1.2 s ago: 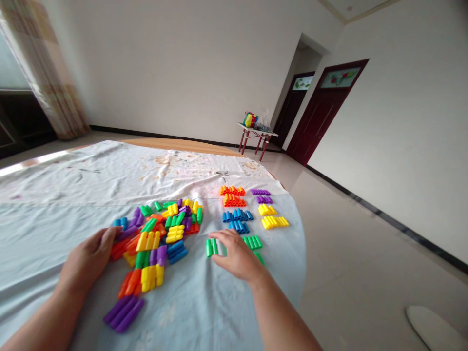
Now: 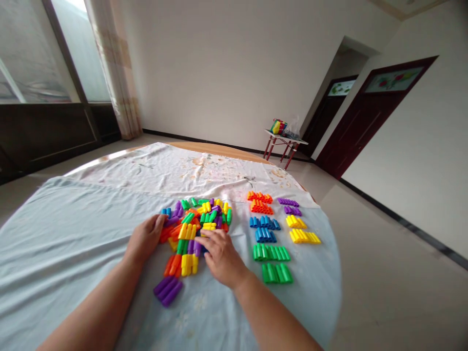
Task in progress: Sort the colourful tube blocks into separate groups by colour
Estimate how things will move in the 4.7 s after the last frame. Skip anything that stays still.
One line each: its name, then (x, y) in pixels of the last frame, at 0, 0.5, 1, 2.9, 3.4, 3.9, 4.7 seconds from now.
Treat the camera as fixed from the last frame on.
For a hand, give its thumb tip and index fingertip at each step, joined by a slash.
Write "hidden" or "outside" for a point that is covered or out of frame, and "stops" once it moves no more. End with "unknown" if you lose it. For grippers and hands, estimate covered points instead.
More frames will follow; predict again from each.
purple tube block: (195, 248) (215, 247) (215, 247) (293, 200) (285, 199) (293, 202) (293, 202)
yellow three-tube block: (189, 264) (209, 231) (192, 258) stops
right hand: (207, 254)/(194, 240) (216, 247)/(214, 240) (220, 244)/(215, 234) (295, 206)/(290, 199) (290, 208)/(284, 204) (272, 197)/(266, 194) (211, 253)/(209, 239)

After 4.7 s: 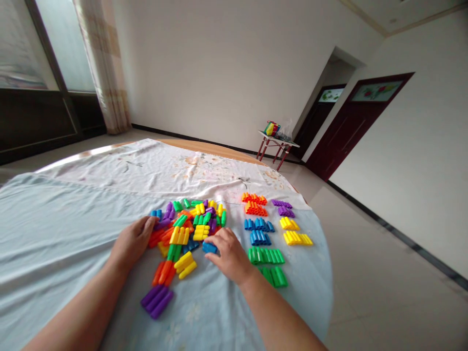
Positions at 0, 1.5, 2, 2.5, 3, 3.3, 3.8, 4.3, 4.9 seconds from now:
blue tube block: (210, 249) (257, 212) (253, 218) (252, 219) (252, 220) (252, 220) (257, 222) stops
green tube block: (224, 218) (224, 218) (224, 218) (224, 218) (224, 218) (224, 218) (224, 217) (223, 239) (223, 249)
yellow three-tube block: (220, 210) (220, 210) (220, 210) (220, 210) (220, 210) (220, 210) (220, 209) (225, 227) (222, 234)
right hand: (205, 257)/(203, 243) (260, 219)/(256, 205) (254, 224)/(249, 213) (251, 223)/(246, 212) (252, 224)/(246, 214) (254, 225)/(247, 214) (224, 222)/(217, 210) (220, 245)/(220, 226) (229, 256)/(220, 234)

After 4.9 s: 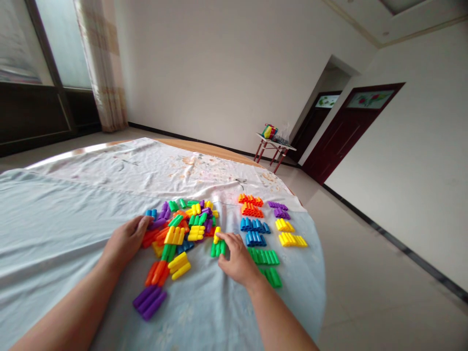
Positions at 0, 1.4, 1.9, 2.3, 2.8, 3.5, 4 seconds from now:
yellow three-tube block: (179, 265) (179, 265) (179, 265) (179, 265) (179, 265) (180, 267) (195, 270)
green tube block: (218, 250) (212, 267) (232, 250) (266, 251) stops
right hand: (224, 257)/(216, 234) (221, 271)/(204, 260) (235, 261)/(227, 241) (271, 262)/(262, 242) (265, 251)/(259, 234) (182, 274)/(178, 255) (199, 275)/(190, 259)

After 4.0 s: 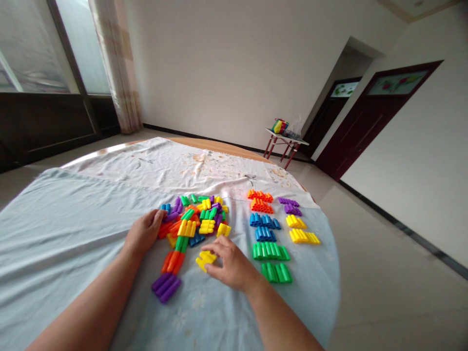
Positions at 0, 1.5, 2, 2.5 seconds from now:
yellow three-tube block: (206, 260) (298, 215) stops
right hand: (210, 265)/(201, 250) (306, 221)/(299, 206) (306, 224)/(297, 211) (300, 211)/(291, 200)

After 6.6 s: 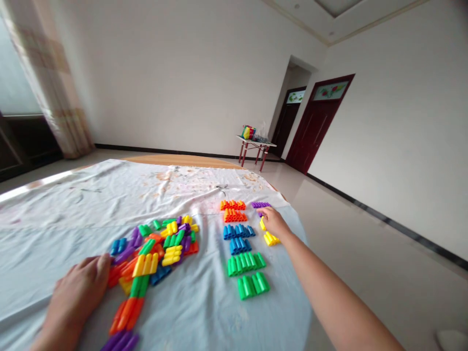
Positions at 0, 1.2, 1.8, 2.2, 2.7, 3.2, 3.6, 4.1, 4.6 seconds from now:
yellow four-tube block: (172, 255) (186, 304) (192, 324) stops
green tube block: (174, 240) (181, 278) (182, 282) (183, 269) (175, 284) (174, 283) (204, 266) (263, 251) (257, 256)
small purple tube block: (185, 229) hidden (194, 280) hidden hidden hidden (192, 275) stops
left hand: (105, 258)/(109, 264) (116, 262)/(119, 272) (116, 263)/(113, 279) (115, 262)/(114, 276) unknown
right hand: (263, 219)/(253, 213) (175, 309)/(176, 292) (179, 292)/(181, 277) (185, 275)/(181, 260) (166, 304)/(172, 280) (168, 305)/(172, 271) (209, 279)/(198, 255) (271, 257)/(259, 241) (268, 263)/(254, 246)

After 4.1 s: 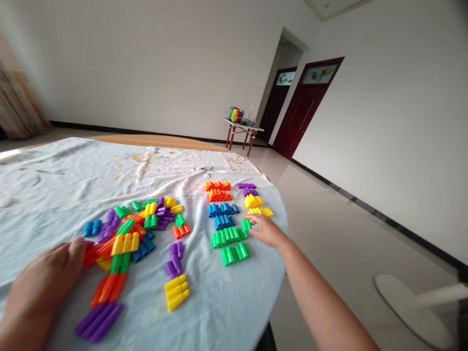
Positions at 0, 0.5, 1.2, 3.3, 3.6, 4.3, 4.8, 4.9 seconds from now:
yellow four-tube block: (177, 292) (177, 292) (175, 295) (261, 211) (259, 213) stops
right hand: (253, 231)/(243, 218) (251, 236)/(238, 223) (166, 311)/(168, 273) (271, 215)/(262, 207) (268, 210)/(259, 201) (174, 237)/(181, 227) (167, 236)/(176, 220) (167, 234)/(172, 218)

